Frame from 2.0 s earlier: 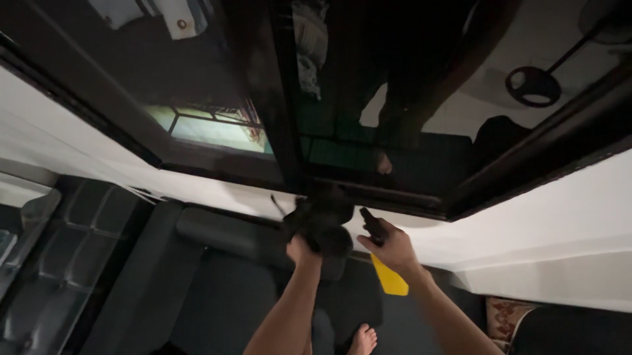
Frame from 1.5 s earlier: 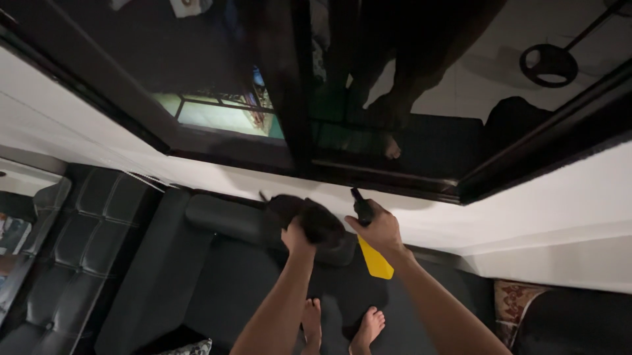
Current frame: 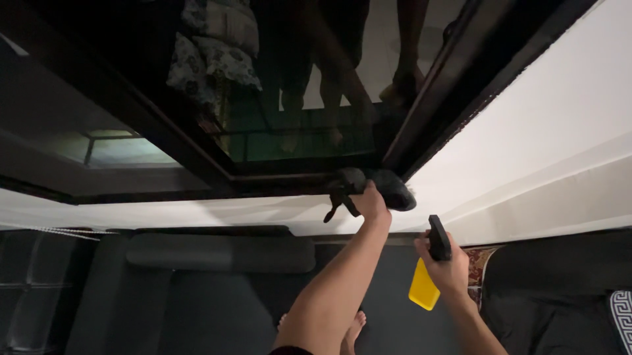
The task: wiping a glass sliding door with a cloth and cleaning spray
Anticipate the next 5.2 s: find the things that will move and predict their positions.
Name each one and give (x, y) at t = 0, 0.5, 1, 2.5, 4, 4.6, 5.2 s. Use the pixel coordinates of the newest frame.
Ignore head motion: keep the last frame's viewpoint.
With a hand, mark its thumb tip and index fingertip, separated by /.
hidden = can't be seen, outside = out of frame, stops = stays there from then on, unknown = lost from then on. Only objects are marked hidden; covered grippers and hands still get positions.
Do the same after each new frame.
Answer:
dark gray cleaning cloth: (372, 190) (304, 188) (305, 187) (296, 185) (350, 165) (280, 185) (261, 192)
yellow spray bottle with black trigger: (430, 268) (414, 251) (429, 260) (401, 241) (531, 142) (526, 134) (484, 157)
left hand: (370, 180)/(352, 177) (303, 178)/(301, 180) (285, 181)/(286, 174) (277, 176)/(276, 173) (352, 154)/(339, 120) (270, 164)/(244, 128) (249, 174)/(222, 144)
right hand: (416, 242)/(428, 233) (402, 229)/(410, 220) (417, 235)/(426, 227) (387, 217)/(396, 206) (528, 101)/(576, 54) (552, 79)/(631, 23) (478, 103)/(535, 37)

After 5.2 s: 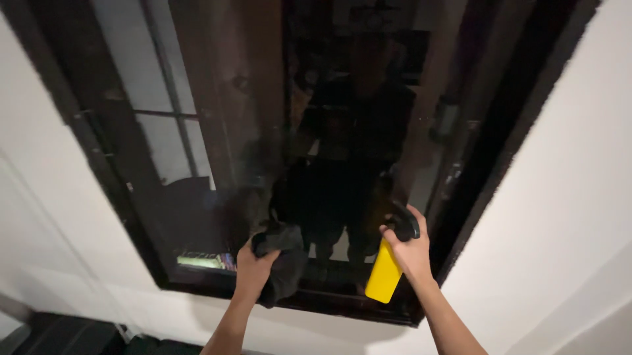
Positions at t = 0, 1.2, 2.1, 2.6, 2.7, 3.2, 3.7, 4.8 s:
dark gray cleaning cloth: (280, 260) (175, 287) (217, 245) (267, 214) (272, 206) (285, 159) (298, 115) (305, 101)
yellow spray bottle with black trigger: (392, 254) (278, 257) (323, 224) (382, 128) (383, 123) (389, 104) (397, 105) (482, 119)
left hand: (277, 248)/(268, 232) (160, 277)/(152, 265) (201, 236)/(195, 226) (251, 203)/(240, 191) (257, 195)/(245, 182) (279, 148)/(268, 134) (302, 108)/(278, 84) (312, 94)/(296, 69)
right hand: (385, 228)/(406, 205) (261, 233)/(275, 203) (307, 193)/(310, 177) (369, 71)/(386, 50) (367, 66)/(385, 47) (382, 52)/(392, 31) (391, 50)/(406, 25) (496, 70)/(506, 63)

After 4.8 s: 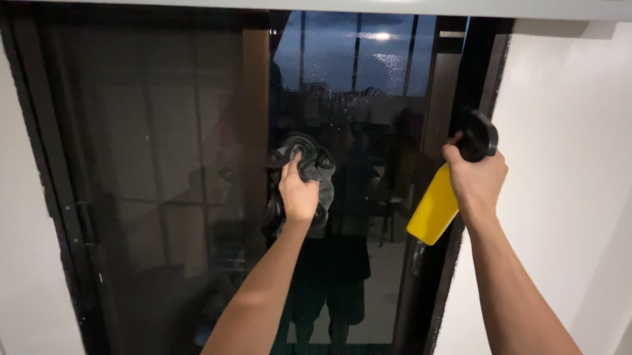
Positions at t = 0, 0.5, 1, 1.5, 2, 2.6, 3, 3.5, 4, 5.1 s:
dark gray cleaning cloth: (306, 176) (308, 177) (309, 180) (309, 182) (307, 189) (318, 191) (312, 169) (338, 177) (353, 94) (401, 80)
yellow spray bottle with black trigger: (446, 184) (375, 172) (422, 172) (386, 185) (394, 225) (423, 225) (427, 222) (423, 225) (436, 223) (441, 225)
left hand: (312, 170)/(299, 152) (312, 178)/(303, 153) (310, 181)/(303, 157) (310, 187)/(302, 163) (307, 194)/(298, 168) (329, 217)/(320, 183) (327, 183)/(331, 160) (353, 193)/(364, 171) (368, 99)/(380, 71) (418, 84)/(432, 66)
right hand: (449, 150)/(454, 146) (367, 138)/(372, 127) (420, 134)/(427, 127) (376, 154)/(378, 145) (379, 195)/(383, 186) (416, 197)/(418, 189) (422, 193)/(424, 184) (416, 193)/(419, 185) (431, 193)/(434, 184) (437, 194)/(441, 182)

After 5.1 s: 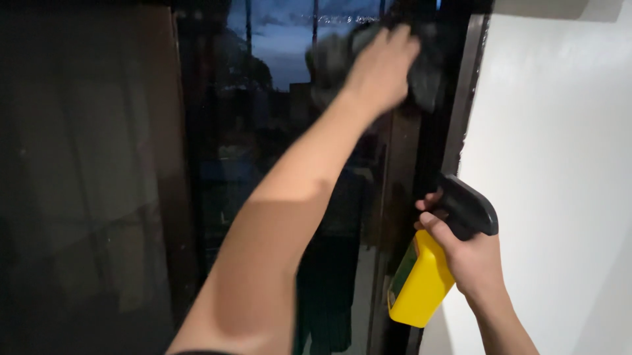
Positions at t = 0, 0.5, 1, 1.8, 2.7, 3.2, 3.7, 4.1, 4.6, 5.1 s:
dark gray cleaning cloth: (375, 67) (366, 131) (382, 84) (375, 161) (362, 41) (246, 51) (348, 50) (247, 55) (258, 121) (267, 176)
yellow spray bottle with black trigger: (434, 256) (444, 254) (436, 243) (431, 248) (418, 241) (407, 242) (406, 251) (374, 253) (366, 270) (346, 266)
left hand: (396, 72)/(413, 48) (379, 153)/(399, 136) (400, 99)/(420, 66) (420, 169)/(428, 141) (392, 33)/outside (286, 25)/(273, 32) (385, 48)/(377, 17) outside (275, 119)/(217, 71) (286, 187)/(243, 139)
right hand: (427, 216)/(431, 199) (435, 212)/(438, 196) (425, 201)/(428, 185) (414, 209)/(418, 191) (404, 201)/(409, 184) (393, 201)/(395, 190) (393, 207)/(396, 196) (366, 210)/(366, 197) (356, 222)/(355, 209) (329, 223)/(328, 210)

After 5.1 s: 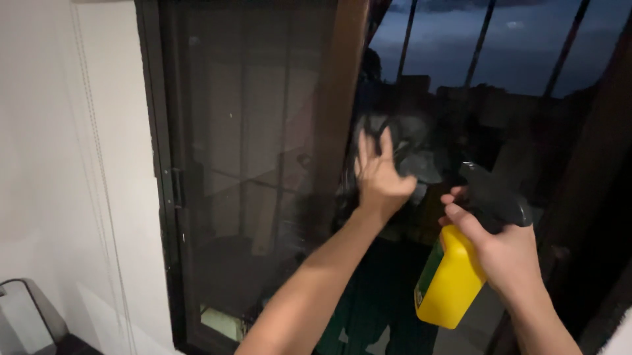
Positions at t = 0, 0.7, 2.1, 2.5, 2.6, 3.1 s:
dark gray cleaning cloth: (393, 158) hidden hidden (539, 52) (538, 58) (467, 199)
yellow spray bottle with black trigger: (462, 252) (505, 265) (559, 276) (589, 296) (601, 305) (580, 294)
right hand: (453, 208)/(453, 197) (506, 213)/(507, 198) (557, 226)/(560, 214) (592, 245)/(597, 231) (596, 253)/(603, 238) (580, 246)/(586, 232)

